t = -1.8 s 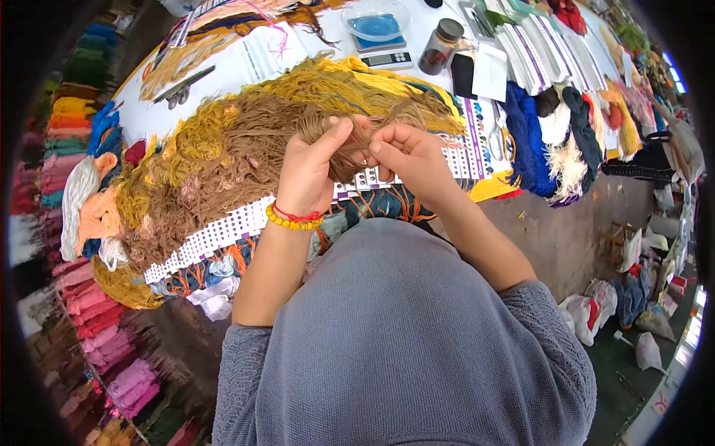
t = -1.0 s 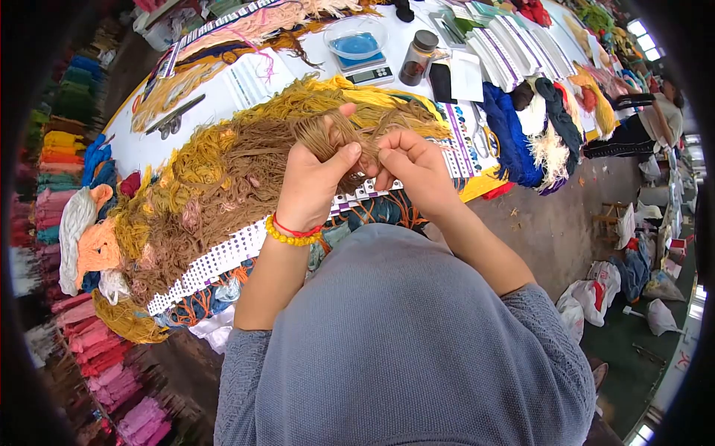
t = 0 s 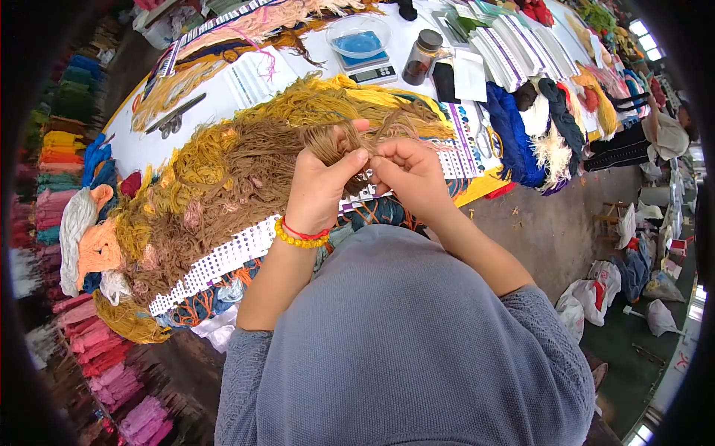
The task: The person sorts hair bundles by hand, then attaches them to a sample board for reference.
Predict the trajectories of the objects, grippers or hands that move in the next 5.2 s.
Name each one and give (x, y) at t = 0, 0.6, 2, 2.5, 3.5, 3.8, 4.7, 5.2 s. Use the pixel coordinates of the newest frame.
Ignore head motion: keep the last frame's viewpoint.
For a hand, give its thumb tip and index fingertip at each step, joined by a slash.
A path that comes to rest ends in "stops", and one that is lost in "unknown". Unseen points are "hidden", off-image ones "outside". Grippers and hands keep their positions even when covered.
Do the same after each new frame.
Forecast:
left hand: (365, 150)/(364, 124) (350, 134)/(369, 132) (367, 153)/(371, 153) (371, 156)/(371, 159) (338, 134)/(374, 138) (354, 140)/(369, 139) (345, 144)/(374, 140) (349, 150)/(376, 144)
right hand: (374, 160)/(372, 163) (390, 149)/(374, 144) (378, 159)/(376, 160) (380, 160)/(378, 162) (377, 155)/(372, 152) (369, 160)/(365, 161) (366, 168)/(364, 167) (374, 164)/(371, 166)

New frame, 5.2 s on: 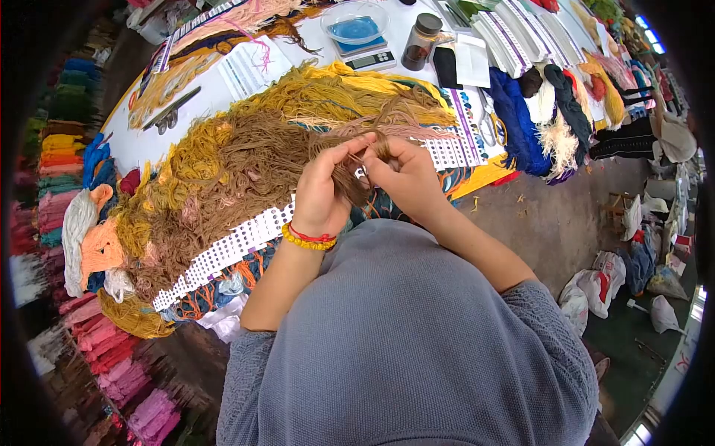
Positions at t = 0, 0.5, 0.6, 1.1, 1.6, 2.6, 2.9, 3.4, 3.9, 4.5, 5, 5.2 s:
large brown thread bundle: (306, 151) (320, 139) (332, 124) (268, 159) (297, 102) (359, 140) (346, 137) (354, 134) (367, 127) (343, 131) (323, 108) (327, 120)
thin bunch of brown strands: hidden hidden hidden (506, 107) (545, 114) (488, 121) (485, 126) (483, 128) (483, 126) (411, 140) hidden hidden
left hand: (338, 145)/(366, 137) (345, 136)/(357, 154) (338, 132)/(346, 147) (154, 162)/(159, 158) (336, 99)/(344, 101) (429, 144)/(431, 149) (413, 147)/(408, 148) (425, 140)/(418, 146) (429, 133)/(436, 136) (341, 140)/(340, 147) (379, 110)/(388, 123) (377, 105)/(400, 114)
right hand: (364, 159)/(361, 161) (400, 147)/(405, 145) (424, 116)/(433, 116) (559, 102)/(556, 104) (515, 106)/(511, 108) (438, 146)/(442, 143) (438, 147)/(442, 144) (439, 149)/(442, 144) (444, 145)/(443, 141) (432, 149)/(433, 137) (393, 139)/(391, 133) (395, 133)/(390, 135)

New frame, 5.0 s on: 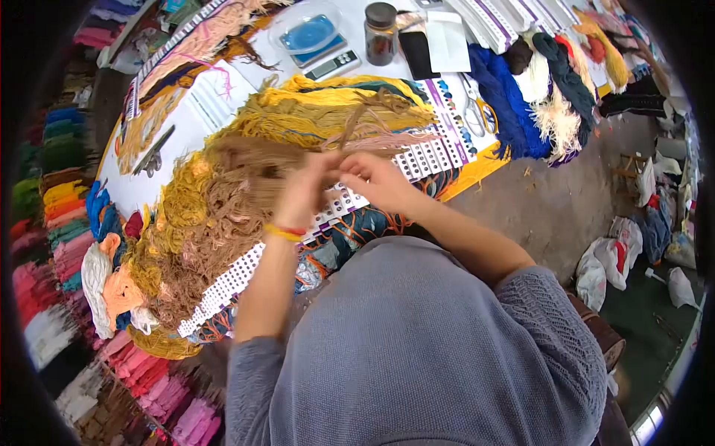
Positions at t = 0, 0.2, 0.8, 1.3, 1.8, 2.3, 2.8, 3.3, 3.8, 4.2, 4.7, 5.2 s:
large brown thread bundle: (263, 169) (263, 191) (266, 229) (420, 180) (456, 168) (435, 153) (415, 167) (406, 175) (403, 180) (375, 175) (374, 169) (408, 153)
left hand: (320, 157)/(338, 161) (305, 168)/(339, 163) (311, 204)/(362, 194) (476, 185)/(473, 162) (480, 150)/(499, 166) (493, 133)/(505, 128) (467, 126)/(499, 129) (462, 132)/(493, 136) (432, 137)/(465, 147) (445, 139)/(471, 139) (433, 137)/(451, 130) (456, 160)/(447, 132)
right hand: (346, 181)/(346, 169) (338, 185)/(335, 187) (382, 217)/(376, 214) (483, 191)/(475, 195) (553, 175)/(518, 186) (482, 167)/(479, 166) (487, 158)/(479, 158) (478, 162)/(473, 161) (539, 156)/(519, 155) (449, 174)/(448, 172) (468, 162)/(464, 161) (467, 169)/(463, 168)

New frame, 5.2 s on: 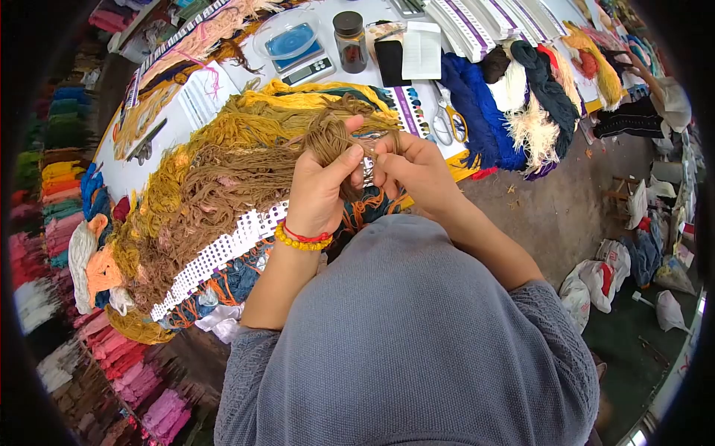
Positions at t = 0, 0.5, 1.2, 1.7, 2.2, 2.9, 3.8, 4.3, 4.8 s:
large brown thread bundle: (317, 143) (291, 165) (274, 157) (245, 180) (235, 157) (296, 162) (288, 161) (292, 158) (297, 151)
thin bunch of brown strands: hidden hidden hidden (460, 98) (459, 95) (424, 111) (437, 126) (436, 129) (431, 125)
left hand: (359, 148)/(360, 124) (346, 141)/(371, 139) (298, 147)/(303, 160) (143, 207)/(152, 207) (278, 149)/(285, 149) (373, 154)/(378, 158) (361, 156)/(355, 158) (369, 155)/(364, 160) (367, 145)/(373, 148)
right hand: (380, 159)/(377, 158) (400, 144)/(393, 145) (393, 129)/(393, 133) (511, 81)/(508, 83) (424, 121)/(424, 119) (384, 154)/(387, 149) stops

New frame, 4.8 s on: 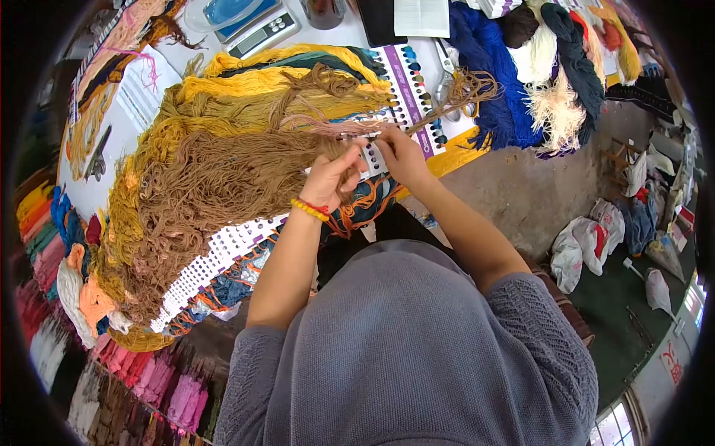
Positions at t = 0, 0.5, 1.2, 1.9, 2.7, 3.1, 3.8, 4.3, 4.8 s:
large brown thread bundle: (257, 167) (242, 170) (242, 182) (230, 261) (228, 270) (234, 262) (275, 249) (239, 270) (226, 276)
thin bunch of brown strands: (441, 110) (416, 115) hidden hidden hidden hidden hidden hidden hidden
left hand: (353, 147)/(362, 146) (306, 157)/(311, 165) (326, 155)/(358, 148) (304, 217)/(386, 191) (289, 212)/(362, 201) (307, 225)/(374, 193) (336, 243)/(361, 228) (312, 246)/(348, 227) (284, 245)/(337, 236)
right hand: (378, 146)/(381, 142) (364, 154)/(366, 134) (350, 181)/(350, 176) (359, 232)/(358, 227) (397, 227)/(366, 235) (357, 234)/(350, 212) (372, 252)/(362, 240) (365, 267)/(361, 259) (363, 258)/(365, 257)

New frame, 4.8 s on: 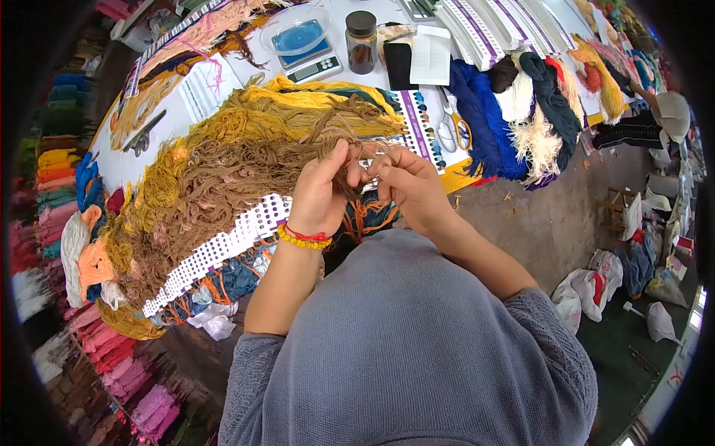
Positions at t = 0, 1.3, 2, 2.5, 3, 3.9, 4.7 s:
large brown thread bundle: (288, 163) (285, 157) (287, 158) (288, 153) (272, 148) (228, 171) (302, 163)
thin bunch of brown strands: hidden hidden hidden hidden (375, 123) (496, 121) (452, 123)
left hand: (338, 141)/(367, 147) (329, 133)/(371, 132) (337, 136)/(374, 137) (340, 137)/(363, 139) (292, 144)/(296, 161) (203, 149)/(207, 146) (391, 156)/(393, 161)
right hand: (381, 167)/(382, 169) (369, 154)/(363, 151) (361, 167)/(362, 166) (368, 161)/(366, 162) (406, 108)/(401, 107) (521, 102)/(519, 104) (400, 159)/(402, 153)

